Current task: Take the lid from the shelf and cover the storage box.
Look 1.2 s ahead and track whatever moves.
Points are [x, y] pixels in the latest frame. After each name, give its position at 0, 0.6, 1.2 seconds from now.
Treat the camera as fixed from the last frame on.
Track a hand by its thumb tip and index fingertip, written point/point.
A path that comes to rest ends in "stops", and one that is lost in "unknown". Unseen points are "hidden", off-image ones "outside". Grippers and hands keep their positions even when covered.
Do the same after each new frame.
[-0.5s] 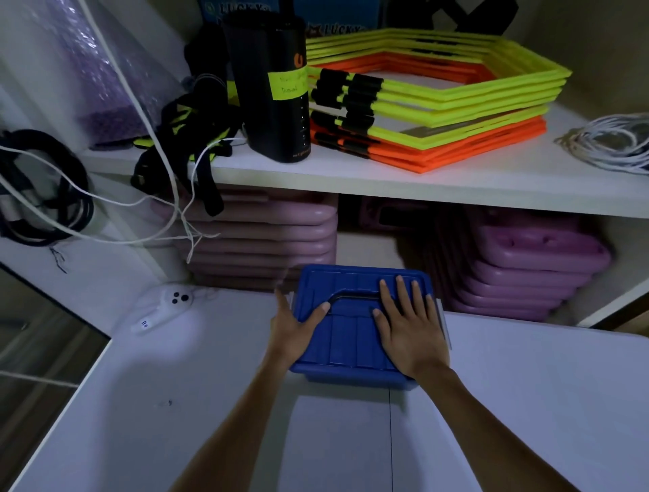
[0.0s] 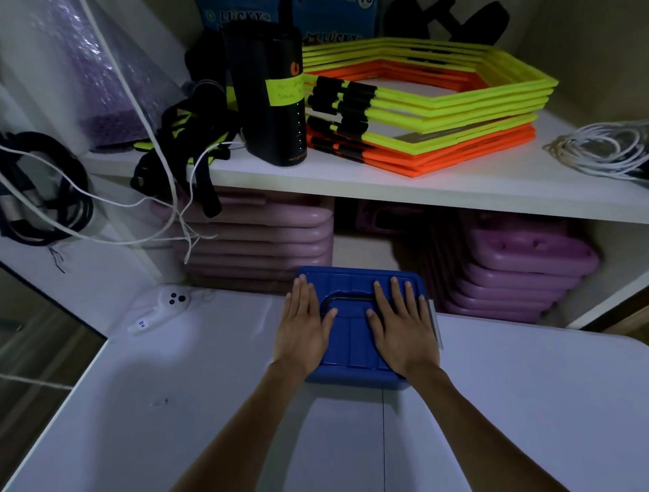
right hand: [371, 311]/[381, 280] [408, 305]/[419, 309] [382, 322]/[390, 287]

